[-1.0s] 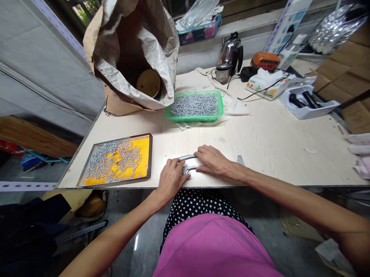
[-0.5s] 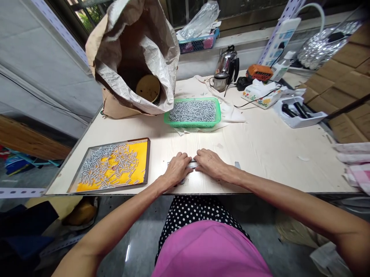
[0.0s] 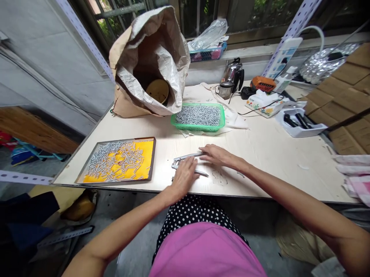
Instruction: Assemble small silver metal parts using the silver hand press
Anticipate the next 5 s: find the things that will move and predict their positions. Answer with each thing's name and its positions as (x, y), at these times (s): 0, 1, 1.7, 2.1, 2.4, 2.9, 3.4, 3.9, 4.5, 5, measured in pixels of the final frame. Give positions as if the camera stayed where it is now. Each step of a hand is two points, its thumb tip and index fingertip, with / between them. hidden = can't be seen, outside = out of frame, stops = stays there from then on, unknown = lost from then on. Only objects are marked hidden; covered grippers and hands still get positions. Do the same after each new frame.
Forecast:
silver hand press pliers: (186, 162) (181, 163) (182, 169) (182, 167) (183, 166) (184, 166) (183, 167) (183, 169) (196, 167) (197, 164)
small silver metal pin: hidden hidden hidden (162, 166) (176, 173) (177, 173) (176, 176) (176, 178) hidden hidden
left hand: (198, 174)/(199, 162) (206, 188)/(210, 175) (148, 169)/(148, 174) (161, 168)/(162, 169) (178, 173)/(175, 178) (182, 176)/(174, 179) (181, 178)/(174, 181) (182, 180)/(173, 183) (198, 176)/(200, 159) (198, 167)/(196, 163)
right hand: (199, 160)/(198, 153) (165, 170)/(164, 171) (193, 171)/(189, 169) (195, 171)/(195, 174) (196, 171)/(196, 173) (196, 170)/(197, 173) (194, 174)/(192, 163) (197, 175)/(192, 154) (203, 177)/(199, 163) (200, 165)/(199, 162)

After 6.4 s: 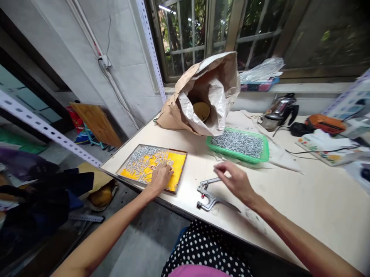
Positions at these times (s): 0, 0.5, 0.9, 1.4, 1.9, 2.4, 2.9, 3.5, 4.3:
silver hand press pliers: (209, 195) (209, 192) (209, 191) (210, 190) (209, 191) (209, 192) (222, 193) (227, 194) (207, 191)
small silver metal pin: hidden (186, 177) (203, 195) (202, 197) (202, 198) (201, 199) hidden hidden hidden
left hand: (171, 171)/(171, 172) (186, 177)/(185, 179) (206, 193)/(202, 197) (202, 196)/(201, 200) (203, 198)/(200, 202) (202, 197)/(198, 203) (223, 203)/(228, 188) (234, 196)/(227, 196) (245, 239)/(242, 213)
right hand: (217, 168)/(213, 168) (221, 198)/(217, 196) (220, 199)/(221, 200) (220, 198)/(221, 200) (225, 207)/(223, 175) (226, 201)/(221, 181) (230, 209)/(227, 185) (231, 195)/(234, 199) (217, 182)/(213, 179)

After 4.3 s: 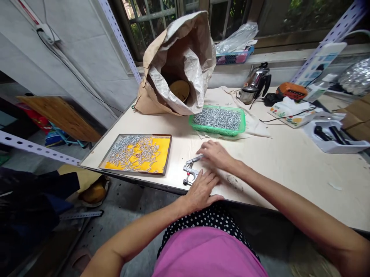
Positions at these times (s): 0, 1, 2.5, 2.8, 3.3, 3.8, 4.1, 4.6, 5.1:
silver hand press pliers: (193, 169) (193, 173) (196, 171) (196, 171) (197, 172) (208, 169) (210, 169) (209, 160) (196, 164)
left hand: (225, 200)/(223, 181) (154, 159)/(155, 163) (192, 180)/(190, 184) (192, 180)/(190, 184) (192, 179)/(188, 185) (209, 177)/(212, 162) (211, 174)/(211, 164) (210, 166)/(209, 159) (227, 191)/(225, 176)
right hand: (201, 159)/(198, 157) (219, 129)/(214, 123) (213, 177)/(214, 177) (211, 180)/(205, 156) (211, 178)/(210, 164) (212, 180)/(212, 166) (214, 174)/(213, 166) (212, 164)/(213, 157) (204, 153)/(202, 153)

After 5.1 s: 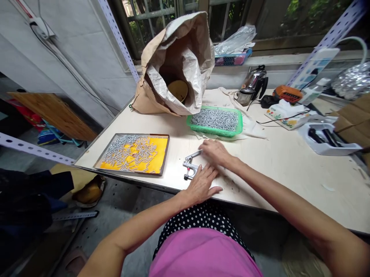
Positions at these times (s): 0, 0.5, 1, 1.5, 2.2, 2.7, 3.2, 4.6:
silver hand press pliers: (193, 164) (192, 168) (195, 164) (196, 164) (196, 166) (195, 167) (204, 169) (195, 172)
small silver metal pin: hidden hidden (173, 160) (187, 171) (188, 174) (187, 176) hidden hidden
left hand: (223, 192)/(222, 176) (152, 156)/(152, 157) (172, 160)/(172, 162) (189, 171)/(186, 174) (191, 176)/(186, 177) (190, 176)/(184, 178) (207, 178)/(208, 164) (223, 206)/(220, 182)
right hand: (202, 153)/(200, 153) (190, 149)/(189, 149) (203, 163)/(202, 162) (207, 171)/(206, 173) (206, 174)/(204, 162) (208, 175)/(201, 153) (208, 180)/(205, 157) (187, 183)/(189, 183)

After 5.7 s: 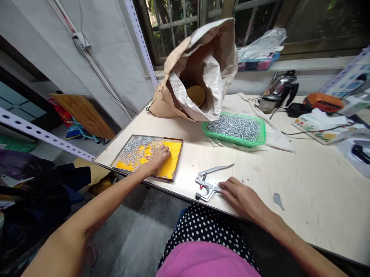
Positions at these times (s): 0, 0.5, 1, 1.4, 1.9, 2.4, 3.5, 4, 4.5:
silver hand press pliers: (208, 185) (210, 183) (210, 182) (210, 181) (211, 182) (222, 183) (209, 180) (208, 180) (215, 183)
small silver metal pin: hidden (203, 186) (202, 190) (202, 189) (201, 189) hidden hidden hidden (203, 142)
left hand: (169, 156)/(169, 158) (203, 185)/(199, 189) (205, 189)/(197, 194) (205, 190)/(197, 194) (203, 189)/(197, 194) (221, 190)/(225, 177) (243, 219)/(241, 196) (243, 223)/(237, 193) (209, 181)/(212, 177)
right hand: (224, 188)/(220, 186) (225, 191)/(225, 194) (227, 191)/(225, 194) (223, 195)/(223, 172) (226, 191)/(221, 171) (227, 193)/(224, 172) (226, 164)/(225, 163) (198, 188)/(199, 189) (205, 145)/(200, 145)

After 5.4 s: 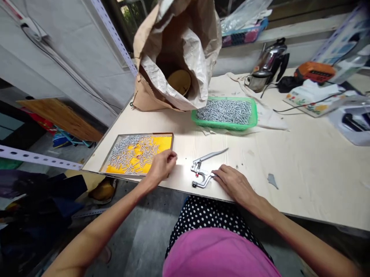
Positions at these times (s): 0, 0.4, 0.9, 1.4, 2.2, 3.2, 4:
silver hand press pliers: (203, 171) (204, 169) (204, 169) (204, 168) (203, 171) (217, 170) (215, 169)
small silver metal pin: (176, 155) (196, 176) (197, 178) (197, 178) (196, 180) hidden hidden
left hand: (173, 158)/(175, 158) (197, 176)/(193, 179) (201, 178)/(194, 182) (201, 179)/(194, 182) (201, 181)/(194, 184) (219, 178)/(218, 164) (221, 181)/(220, 167)
right hand: (215, 176)/(213, 176) (216, 176)/(215, 176) (216, 175)/(217, 177) (216, 175)/(217, 177) (217, 180)/(215, 157) (226, 179)/(225, 166) (224, 173)/(224, 161)

